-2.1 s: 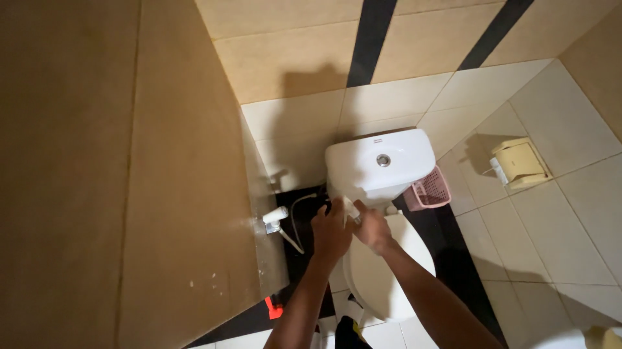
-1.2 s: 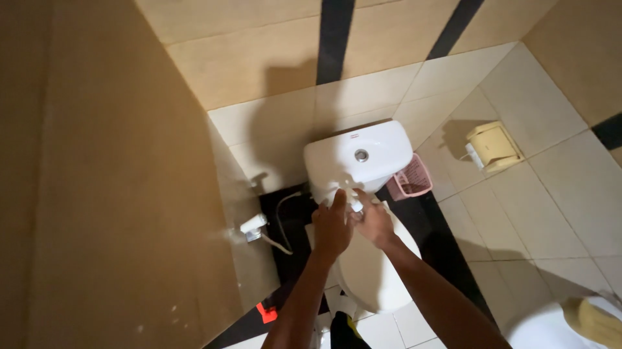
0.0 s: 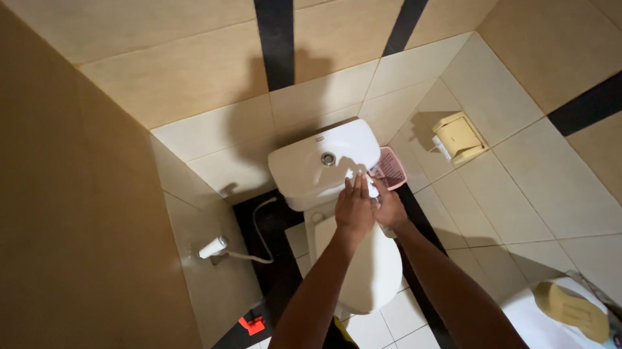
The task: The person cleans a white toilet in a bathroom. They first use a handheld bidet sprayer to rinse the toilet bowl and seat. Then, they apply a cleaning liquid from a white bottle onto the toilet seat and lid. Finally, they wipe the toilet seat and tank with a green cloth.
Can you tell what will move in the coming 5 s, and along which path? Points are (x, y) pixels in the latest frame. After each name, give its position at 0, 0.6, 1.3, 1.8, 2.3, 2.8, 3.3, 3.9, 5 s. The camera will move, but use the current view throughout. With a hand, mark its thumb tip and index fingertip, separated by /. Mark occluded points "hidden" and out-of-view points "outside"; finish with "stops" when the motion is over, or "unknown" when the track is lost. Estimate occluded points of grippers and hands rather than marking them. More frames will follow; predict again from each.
clear spray bottle with white nozzle: (373, 193) (368, 195) (332, 204) (314, 212) (316, 217) (338, 224) (361, 211) (374, 201) (339, 226)
left hand: (377, 204)/(362, 176) (371, 208)/(353, 179) (340, 216)/(316, 189) (325, 223)/(297, 198) (326, 231)/(301, 204) (345, 237)/(326, 211) (369, 226)/(353, 199) (380, 212)/(366, 188) (339, 238)/(330, 219)
right hand: (372, 201)/(372, 175) (367, 204)/(362, 176) (331, 213)/(328, 194) (318, 225)/(306, 196) (313, 226)/(310, 201) (335, 235)/(337, 209) (355, 221)/(358, 198) (366, 208)/(371, 190) (335, 230)/(342, 216)

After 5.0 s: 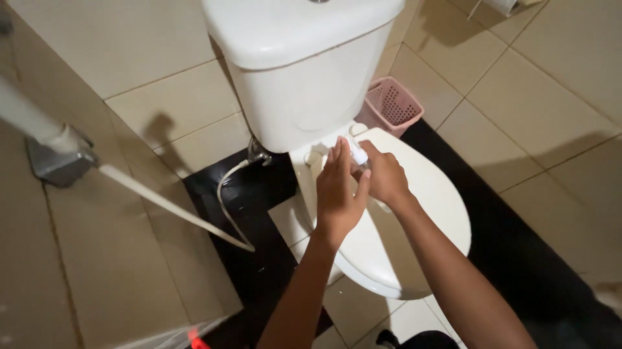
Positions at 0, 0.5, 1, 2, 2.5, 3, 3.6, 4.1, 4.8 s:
clear spray bottle with white nozzle: (360, 157) (316, 199) (279, 206) (276, 228) (279, 233) (286, 238) (311, 243) (329, 249) (361, 256)
left hand: (367, 174)/(340, 140) (321, 220)/(298, 190) (287, 235)/(258, 208) (269, 247)/(255, 218) (272, 250)/(257, 222) (276, 255)/(263, 224) (298, 259)/(288, 227) (316, 266)/(307, 235) (352, 270)/(341, 236)
right hand: (352, 172)/(359, 144) (304, 201)/(307, 181) (271, 205)/(273, 181) (273, 237)/(277, 202) (275, 239)/(279, 221) (280, 247)/(289, 214) (303, 254)/(313, 225) (322, 259)/(334, 223) (352, 266)/(364, 236)

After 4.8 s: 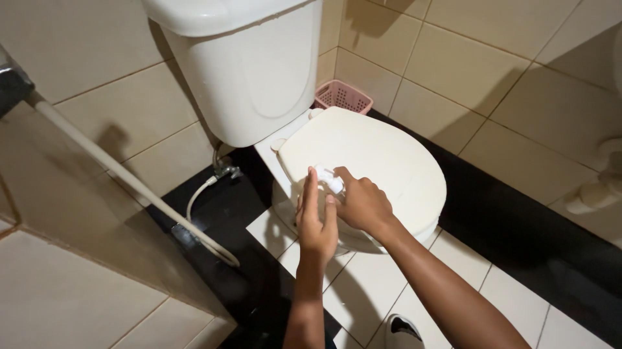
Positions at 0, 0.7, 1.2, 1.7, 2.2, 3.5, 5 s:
clear spray bottle with white nozzle: (336, 186) (374, 200) (419, 212) (436, 220) (439, 224) (445, 229) (372, 207)
left hand: (330, 197)/(311, 168) (368, 206)/(353, 178) (409, 219)/(399, 190) (426, 220)/(415, 195) (420, 217)/(416, 197) (431, 224)/(427, 205) (361, 217)/(347, 189)
right hand: (330, 201)/(335, 174) (360, 207)/(373, 191) (408, 222)/(415, 195) (425, 229)/(434, 205) (433, 242)/(433, 199) (443, 242)/(445, 222) (372, 222)/(367, 187)

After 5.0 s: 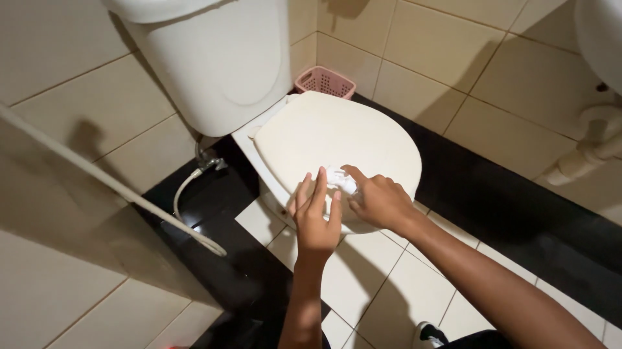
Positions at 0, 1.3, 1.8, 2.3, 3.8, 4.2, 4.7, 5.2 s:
clear spray bottle with white nozzle: (350, 187) (287, 195) (290, 199) (329, 204) (416, 203) (414, 203) (386, 196) (346, 190)
left hand: (339, 197)/(324, 170) (276, 209)/(258, 185) (275, 209)/(262, 185) (311, 208)/(301, 189) (402, 209)/(394, 182) (404, 212)/(392, 182) (378, 207)/(362, 175) (338, 203)/(319, 174)
right hand: (352, 202)/(346, 168) (287, 210)/(282, 180) (288, 212)/(284, 188) (324, 217)/(325, 199) (408, 215)/(413, 191) (409, 216)/(410, 189) (381, 206)/(383, 190) (344, 202)/(346, 185)

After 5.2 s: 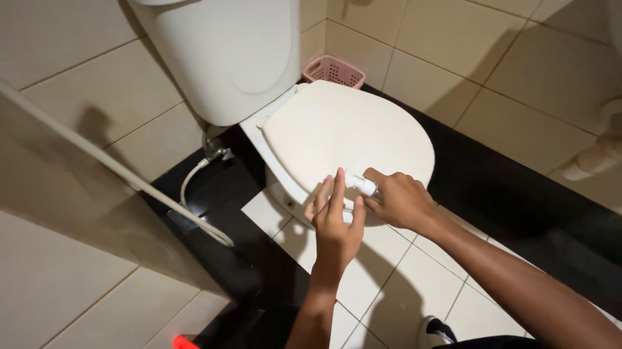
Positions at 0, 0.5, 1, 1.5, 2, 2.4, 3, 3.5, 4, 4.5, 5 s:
clear spray bottle with white nozzle: (368, 188) (331, 185) (306, 189) (299, 192) (319, 197) (341, 201) (386, 204) (410, 205) (425, 204) (407, 199) (381, 195)
left hand: (360, 202)/(341, 172) (325, 200)/(300, 171) (300, 203)/(273, 177) (293, 206)/(268, 182) (301, 203)/(294, 186) (320, 203)/(316, 188) (365, 203)/(364, 188) (389, 204)/(389, 188) (405, 203)/(404, 184) (388, 198)/(384, 180) (363, 195)/(359, 177)
right hand: (365, 201)/(366, 183) (329, 199)/(327, 172) (307, 205)/(302, 176) (300, 205)/(298, 183) (328, 209)/(322, 191) (345, 214)/(338, 193) (384, 218)/(383, 190) (404, 219)/(406, 191) (420, 215)/(421, 191) (404, 214)/(404, 181) (378, 209)/(376, 179)

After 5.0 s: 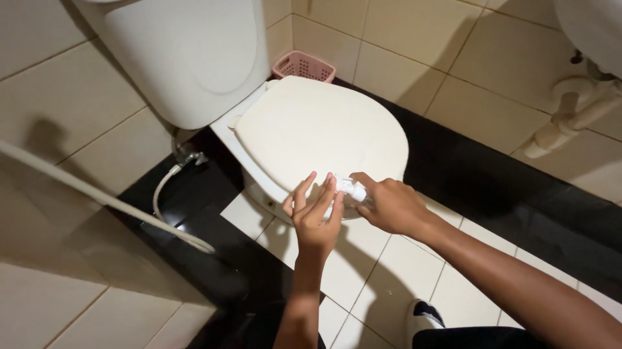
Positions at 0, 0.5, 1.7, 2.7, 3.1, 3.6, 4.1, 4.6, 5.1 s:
clear spray bottle with white nozzle: (359, 193) (330, 195) (263, 202) (329, 188) (367, 192) (404, 197) (408, 203) (374, 199) (338, 189)
left hand: (341, 196)/(334, 177) (312, 199)/(303, 180) (244, 210)/(229, 193) (312, 194)/(301, 174) (348, 195)/(342, 177) (385, 199)/(381, 182) (390, 201)/(387, 187) (357, 197)/(350, 183) (320, 195)/(310, 178)
right hand: (357, 207)/(353, 178) (327, 208)/(330, 192) (265, 215)/(265, 194) (327, 204)/(325, 176) (363, 202)/(369, 186) (400, 209)/(401, 181) (398, 217)/(397, 186) (368, 214)/(365, 184) (338, 199)/(341, 183)

